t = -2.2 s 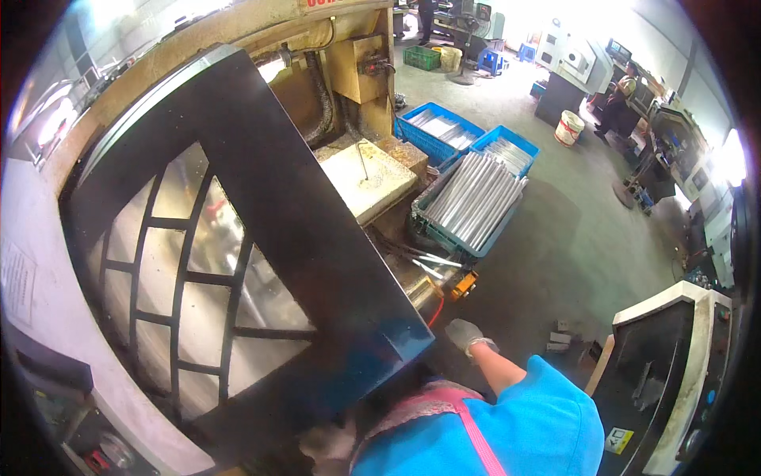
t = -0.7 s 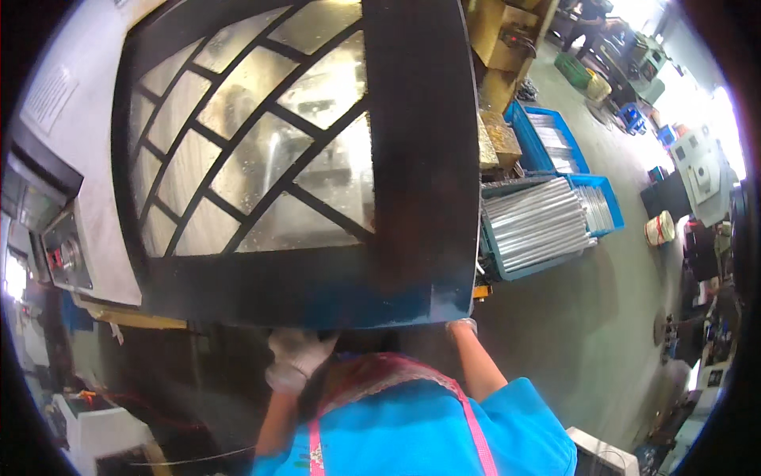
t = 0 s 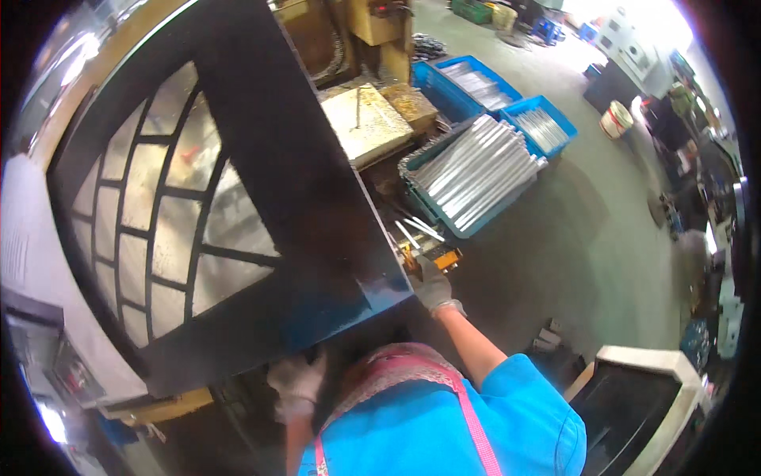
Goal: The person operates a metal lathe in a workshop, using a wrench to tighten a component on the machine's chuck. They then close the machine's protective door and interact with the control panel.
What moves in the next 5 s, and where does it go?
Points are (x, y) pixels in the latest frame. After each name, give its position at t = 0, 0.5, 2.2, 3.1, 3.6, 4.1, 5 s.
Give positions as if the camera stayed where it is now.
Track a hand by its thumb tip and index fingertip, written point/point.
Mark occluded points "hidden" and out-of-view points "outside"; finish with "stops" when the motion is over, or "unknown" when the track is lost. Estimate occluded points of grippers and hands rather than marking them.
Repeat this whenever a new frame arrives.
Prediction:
left hand: (320, 345)/(301, 354) (326, 348)/(303, 354) (348, 266)/(339, 254) (434, 412)/(431, 401) outside outside outside
right hand: (410, 277)/(420, 260) (457, 378)/(459, 379) outside outside outside outside outside

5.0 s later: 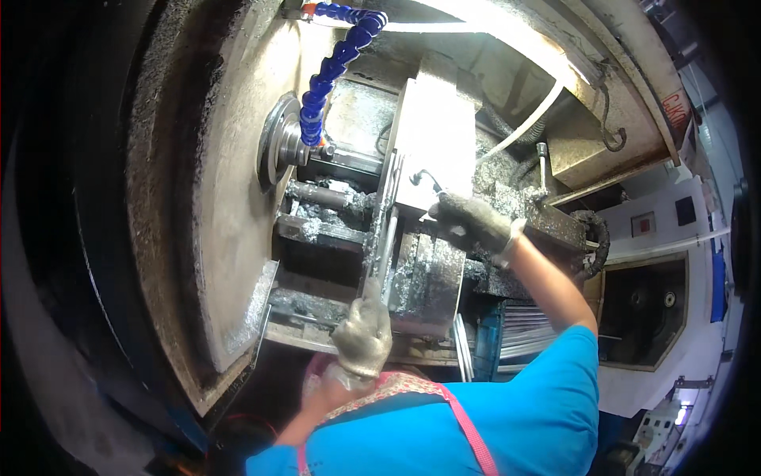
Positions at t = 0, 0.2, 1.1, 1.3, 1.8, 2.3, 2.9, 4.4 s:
L-shaped hex wrench: (432, 180) (409, 181) (445, 166) (435, 164) (433, 167) (432, 159) (432, 165) (433, 166)
silver metal rod: (389, 248) (384, 283) (387, 246) stops
left hand: (376, 313)/(370, 291) (382, 315)/(376, 292) (376, 357)/(376, 346) (374, 368)/(375, 357) (380, 345)/(382, 324) (379, 312)/(370, 290) (383, 308)/(377, 298) (378, 320)/(371, 291)
right hand: (440, 198)/(431, 215) (400, 184)/(387, 200) (457, 178)/(457, 172) (455, 173)/(452, 165) (455, 173)/(448, 164) (451, 156)/(441, 150) (452, 161)/(440, 152) (452, 166)/(450, 160)

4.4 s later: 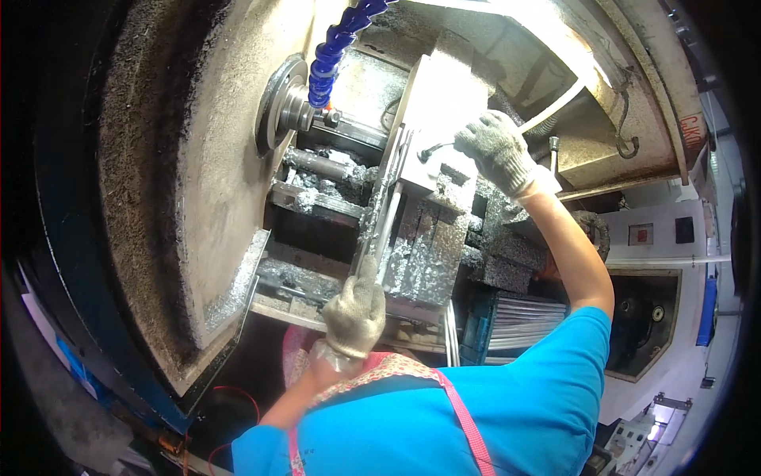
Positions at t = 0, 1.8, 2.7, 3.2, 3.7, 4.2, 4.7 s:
L-shaped hex wrench: (442, 145) (443, 149) (423, 177) (417, 166) (399, 137) (393, 126) (411, 126)
silver metal rod: (389, 221) (387, 221) (385, 227) (380, 265) (374, 263) (384, 239) (387, 233)
left hand: (370, 300)/(366, 269) (360, 326)/(361, 301) (376, 277)/(369, 251) (373, 285)/(367, 253) (378, 293)/(375, 262) stops
right hand: (463, 148)/(461, 141) (457, 161)/(452, 162) (420, 185)/(421, 201) (407, 169)/(404, 183) (339, 101)/(329, 110) (327, 106)/(321, 131) (345, 121)/(353, 107)

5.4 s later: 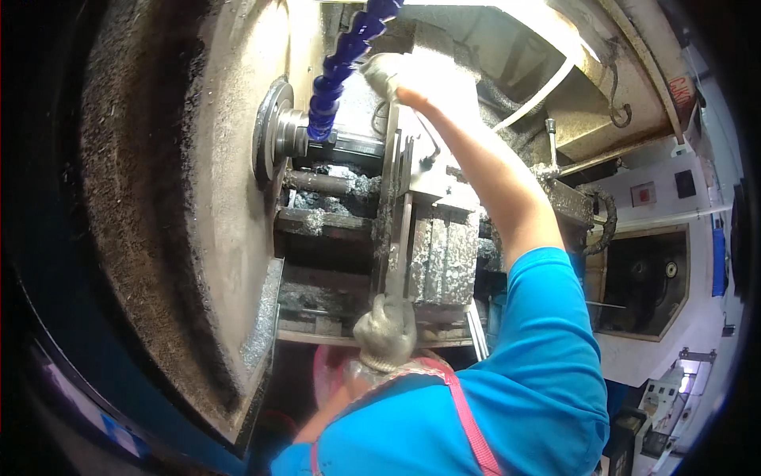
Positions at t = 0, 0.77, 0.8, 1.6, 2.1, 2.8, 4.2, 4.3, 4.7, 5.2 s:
L-shaped hex wrench: (426, 129) (431, 134) (430, 134) (449, 142) (447, 145) (446, 154) (449, 156) (448, 156) (450, 151) (448, 148)
left hand: (400, 306)/(394, 278) (390, 303)/(384, 276) (389, 303)/(384, 276) (388, 291)/(383, 264) (389, 283)/(383, 257) (392, 287)/(386, 261) (395, 292)/(388, 264) stops
right hand: (371, 66)/(375, 62) (407, 93)/(406, 81) (409, 94)/(406, 80) (468, 137)/(469, 130) (468, 160)/(471, 154) (463, 177)/(476, 183) (468, 170)/(470, 167) (467, 169)/(470, 164) (471, 168)/(474, 162) (469, 160)/(471, 154)

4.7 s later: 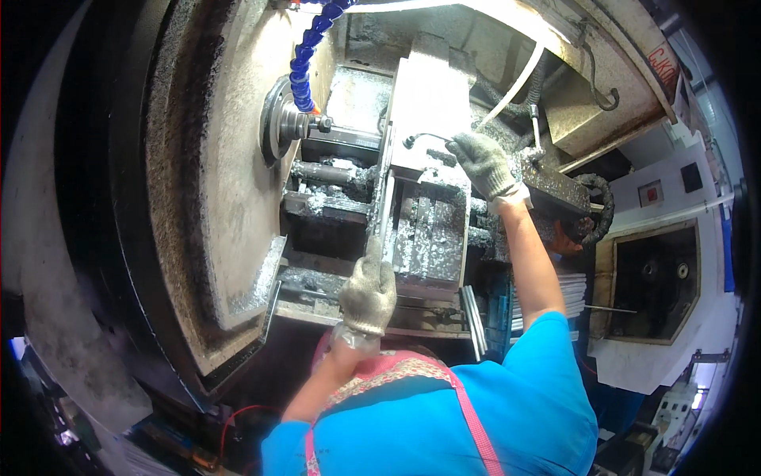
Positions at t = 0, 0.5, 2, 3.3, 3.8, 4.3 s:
L-shaped hex wrench: (433, 136) (430, 134) (430, 134) (427, 136) (426, 140) (424, 149)
right hand: (452, 150)/(456, 146) (449, 142)/(452, 138) (450, 141)/(450, 135) (442, 154)/(444, 148) (439, 160)/(441, 154) (436, 168)/(442, 163)

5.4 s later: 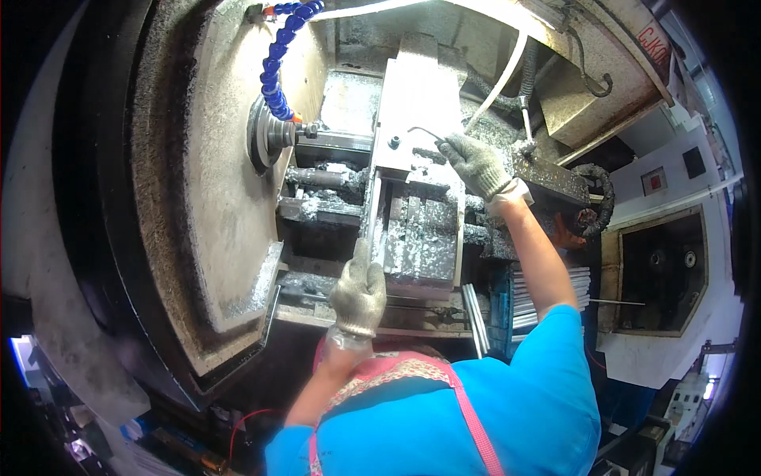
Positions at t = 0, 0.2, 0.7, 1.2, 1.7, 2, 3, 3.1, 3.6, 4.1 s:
right hand: (442, 149)/(444, 144) (440, 147)/(439, 140) (436, 144)/(436, 136) (438, 124)/(434, 121) (439, 130)/(432, 127) (442, 140)/(433, 135) (443, 146)/(436, 143) (443, 148)/(438, 146) (432, 153)/(440, 151) (435, 153)/(439, 148)

